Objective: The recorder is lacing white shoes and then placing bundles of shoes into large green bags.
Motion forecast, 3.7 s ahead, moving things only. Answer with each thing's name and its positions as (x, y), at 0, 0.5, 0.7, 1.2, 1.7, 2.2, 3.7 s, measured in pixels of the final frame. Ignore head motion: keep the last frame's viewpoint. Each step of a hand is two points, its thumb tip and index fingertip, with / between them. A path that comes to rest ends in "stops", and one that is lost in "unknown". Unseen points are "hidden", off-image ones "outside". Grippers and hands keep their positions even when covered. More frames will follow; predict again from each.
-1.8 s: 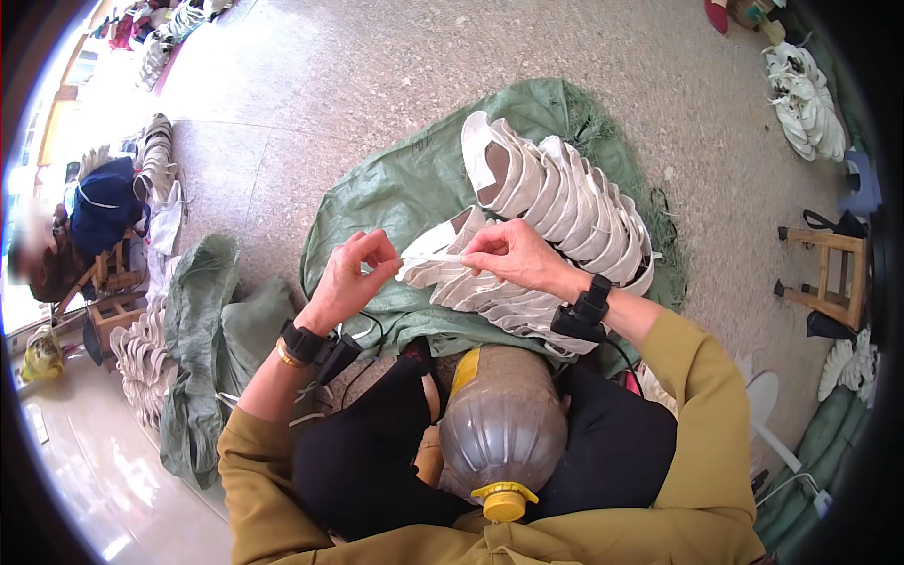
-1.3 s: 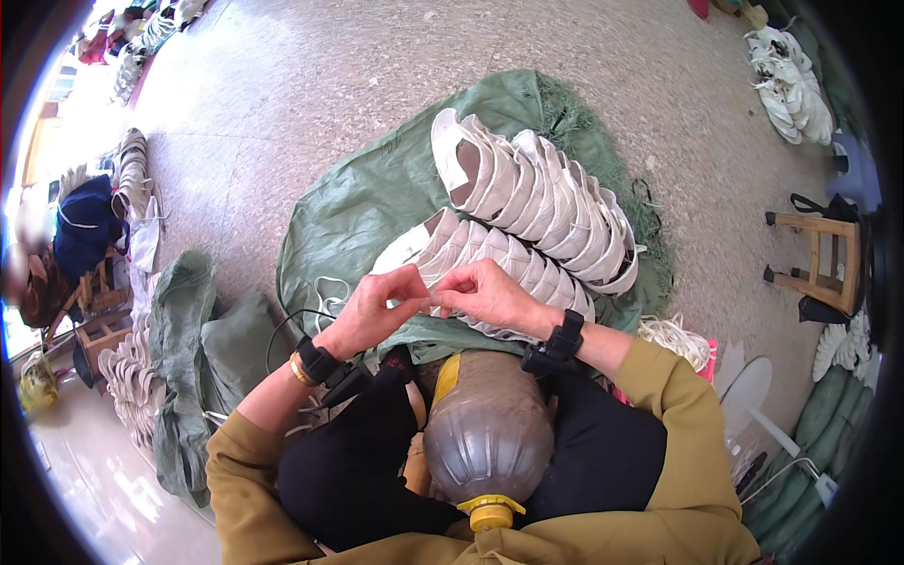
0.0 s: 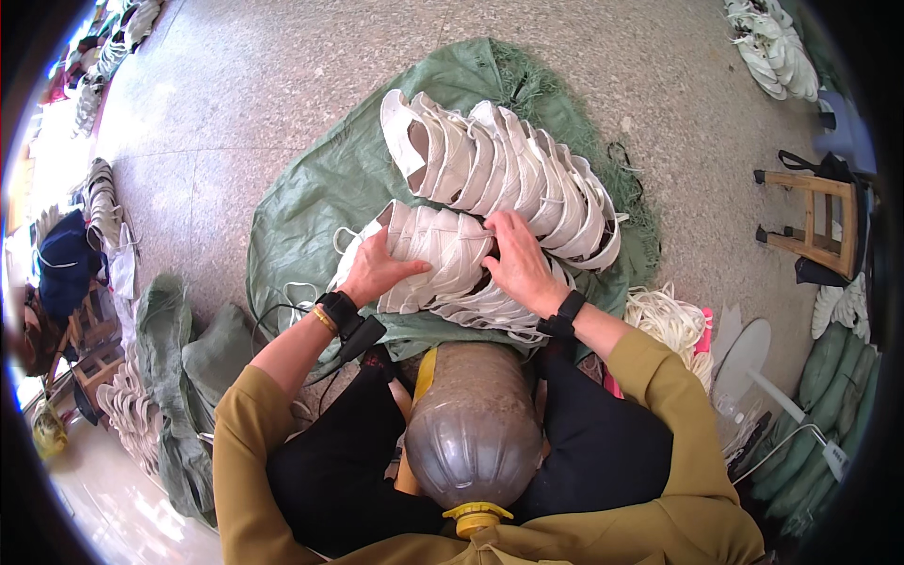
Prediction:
stack of white shoe uppers: (449, 266) (438, 265) (440, 264) (437, 266) (443, 270) (438, 272) (432, 273)
left hand: (427, 265)/(404, 233) (407, 260)/(392, 235) (401, 255)/(393, 236) (383, 252)/(394, 243) (415, 257)/(424, 251) (411, 259)/(423, 256) (360, 255)/(370, 241)
right hand: (493, 255)/(489, 223) (471, 249)/(461, 243) (467, 246)/(450, 248) (457, 245)/(443, 249) (449, 255)/(441, 257) (442, 267)/(422, 245) (442, 258)/(427, 253)

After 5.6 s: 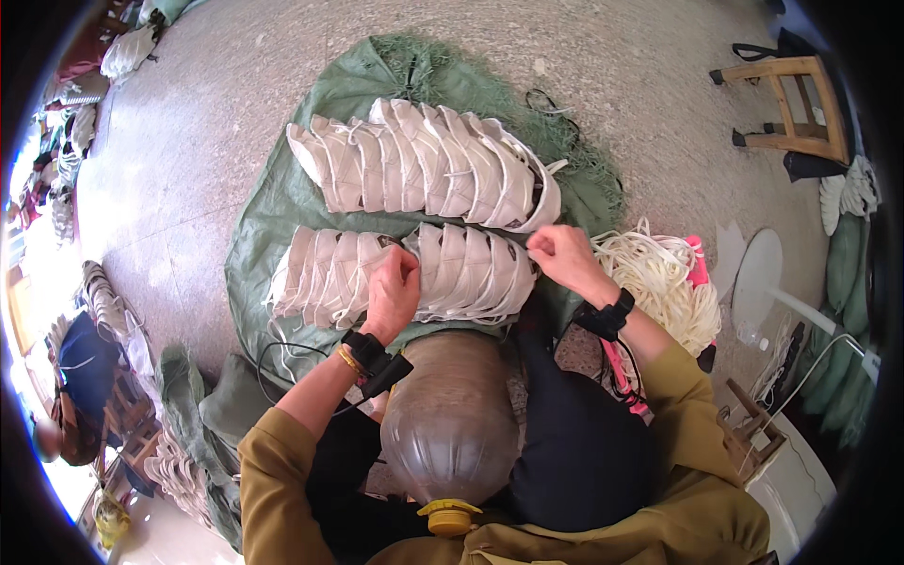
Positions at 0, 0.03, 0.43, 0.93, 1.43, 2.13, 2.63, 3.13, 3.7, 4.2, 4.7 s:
flat white tying strap: (531, 254) (538, 269) (534, 275) hidden hidden hidden hidden hidden hidden hidden hidden
left hand: (415, 270)/(409, 265) (415, 270)/(410, 265) (423, 270)/(425, 265) (432, 277)/(442, 255) (442, 271)/(447, 255) (452, 264)/(451, 244) (454, 261)/(469, 245) (432, 249)/(456, 244) (404, 288)/(393, 268) (337, 282)/(321, 244) (381, 274)/(379, 245)
right hand: (525, 253)/(525, 247) (536, 258)/(536, 252) (540, 276)/(535, 273) (521, 276)/(509, 259) (495, 276)/(485, 248) (487, 276)/(486, 240) (484, 277)/(483, 240) (487, 276)/(488, 238) stops

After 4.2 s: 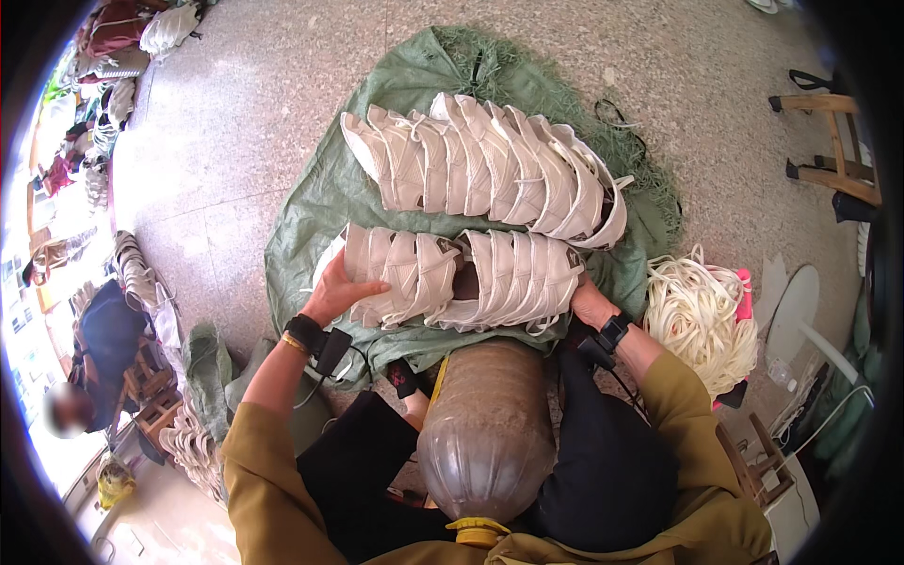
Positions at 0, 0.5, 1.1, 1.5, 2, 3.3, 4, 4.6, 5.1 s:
stack of white shoe uppers: (452, 278) (469, 280) (475, 284) stops
flat white tying strap: hidden hidden (574, 298) (600, 282) (613, 256) (603, 250) hidden hidden hidden
left hand: (388, 285)/(373, 243) (436, 282)/(435, 251) (423, 276)/(418, 250) (418, 266)/(386, 238) (460, 230)/(457, 221) (499, 209)/(494, 200) (506, 207)/(513, 195) (507, 221)/(526, 185) (517, 217)/(524, 184)
right hand: (546, 292)/(547, 253) (546, 289)/(544, 256) (564, 290)/(557, 280) (595, 283)/(594, 288) (632, 223)/(626, 229) (615, 222)/(605, 225) (595, 213)/(582, 206) (583, 217)/(570, 203) (575, 208)/(569, 198)

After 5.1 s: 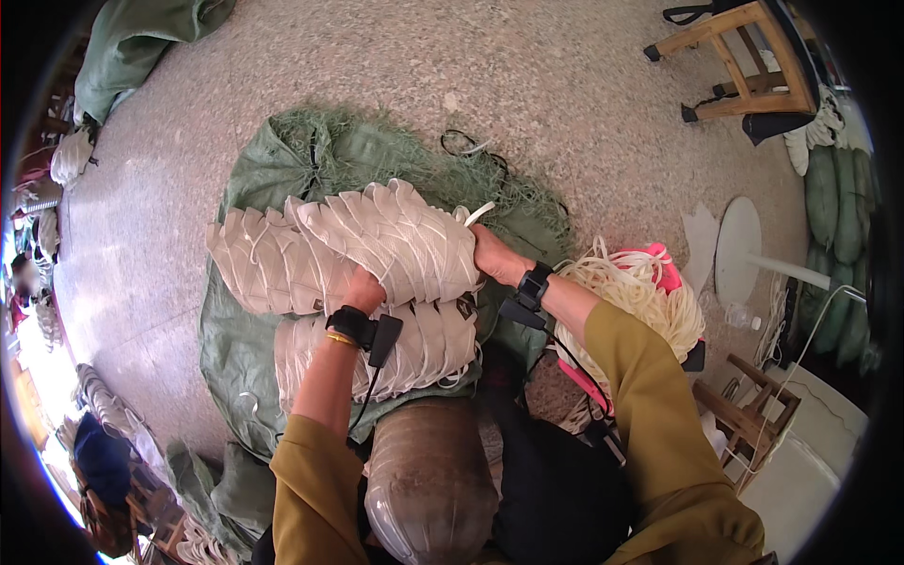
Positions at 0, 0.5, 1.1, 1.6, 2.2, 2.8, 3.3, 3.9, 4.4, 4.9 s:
stack of white shoe uppers: (349, 250) (347, 250) (348, 252) (347, 247) (347, 248) (346, 248) (349, 245) (336, 249) (336, 248) (324, 253)
flat white tying strap: hidden hidden hidden hidden hidden hidden (369, 288) (349, 291) (357, 264) (328, 266)
left hand: (398, 277)/(396, 241) (372, 236)/(396, 225) (367, 236)/(392, 225) (391, 250)/(390, 232) (366, 234)/(388, 221) (396, 263)/(381, 236) (359, 275)/(355, 271) (336, 287)/(325, 289) (272, 282)/(240, 284) (272, 296)/(257, 272)
right hand: (447, 252)/(442, 240) (441, 241)/(443, 228) (442, 242)/(439, 231) (453, 235)/(447, 232) (442, 244)/(443, 222) (442, 243)/(443, 224) (478, 235)/(472, 230) (353, 300)/(351, 291) (368, 264)/(371, 264) (327, 269)/(332, 269)

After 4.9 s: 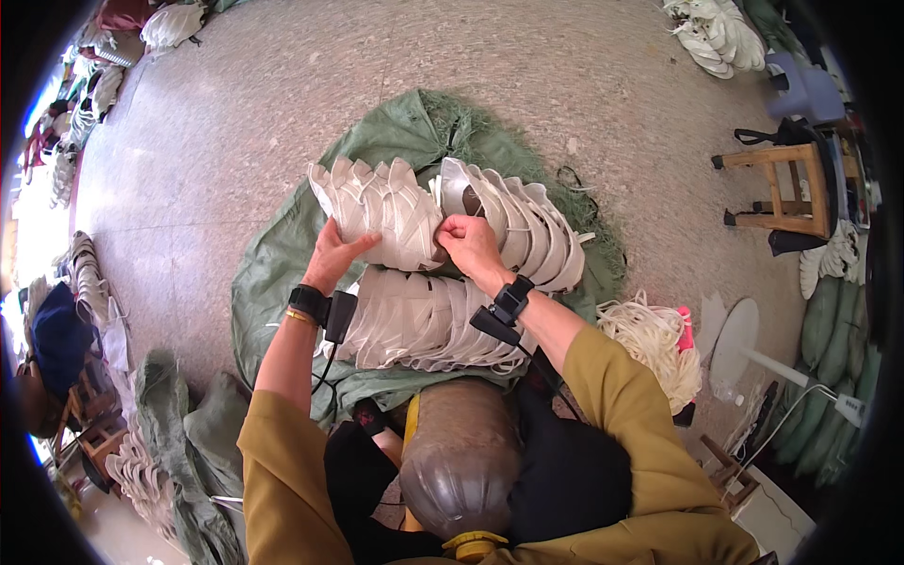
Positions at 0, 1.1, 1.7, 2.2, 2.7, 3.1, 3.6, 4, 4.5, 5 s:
left hand: (379, 235)/(362, 210) (331, 222)/(360, 219) (389, 234)/(389, 213) (386, 236)/(387, 211) (371, 223)/(377, 207) (364, 211)/(379, 207) (370, 210)/(387, 208) (362, 211)/(380, 210) (373, 201)/(391, 197) (400, 199)/(419, 198)
right hand: (439, 233)/(440, 236) (427, 240)/(421, 240) (423, 238)/(417, 237) (419, 233)/(415, 232) (425, 237)/(417, 230) (426, 237)/(424, 224) (422, 236)/(424, 226) (421, 233)/(423, 225) (464, 225)/(463, 217) (548, 195)/(555, 178)

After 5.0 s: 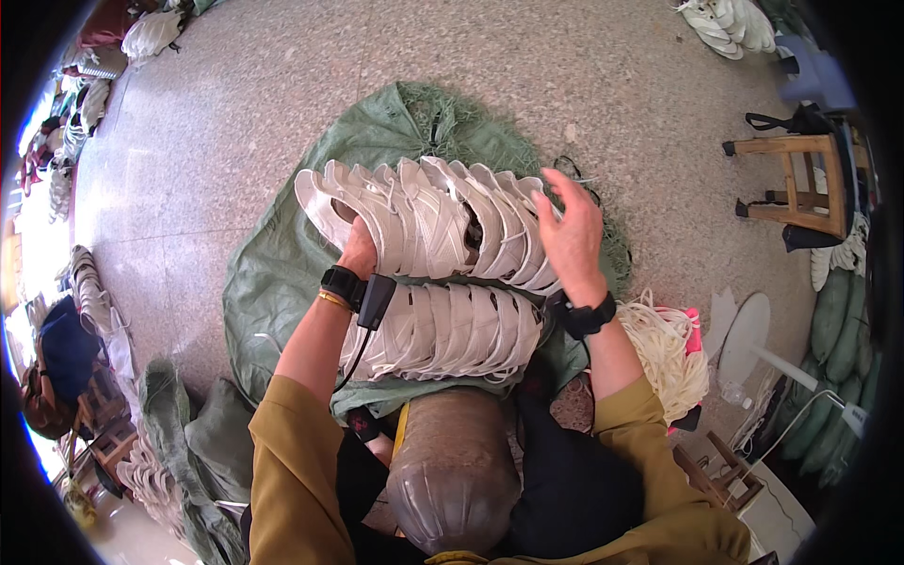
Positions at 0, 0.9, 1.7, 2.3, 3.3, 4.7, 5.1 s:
flat white tying strap: hidden hidden hidden (359, 239) (278, 337) (242, 275) (264, 309)
left hand: (384, 200)/(405, 198) (408, 215)/(422, 209) (389, 226)/(394, 215) (367, 234)/(350, 238) (327, 353)/(320, 340) (352, 258)/(346, 250) (336, 264)/(333, 261)
right hand: (543, 194)/(550, 174) (533, 224)/(528, 194) (434, 238)/(433, 206) (372, 248)/(370, 235) (347, 228)/(357, 219) (237, 302)/(248, 297) (271, 297)/(266, 293)

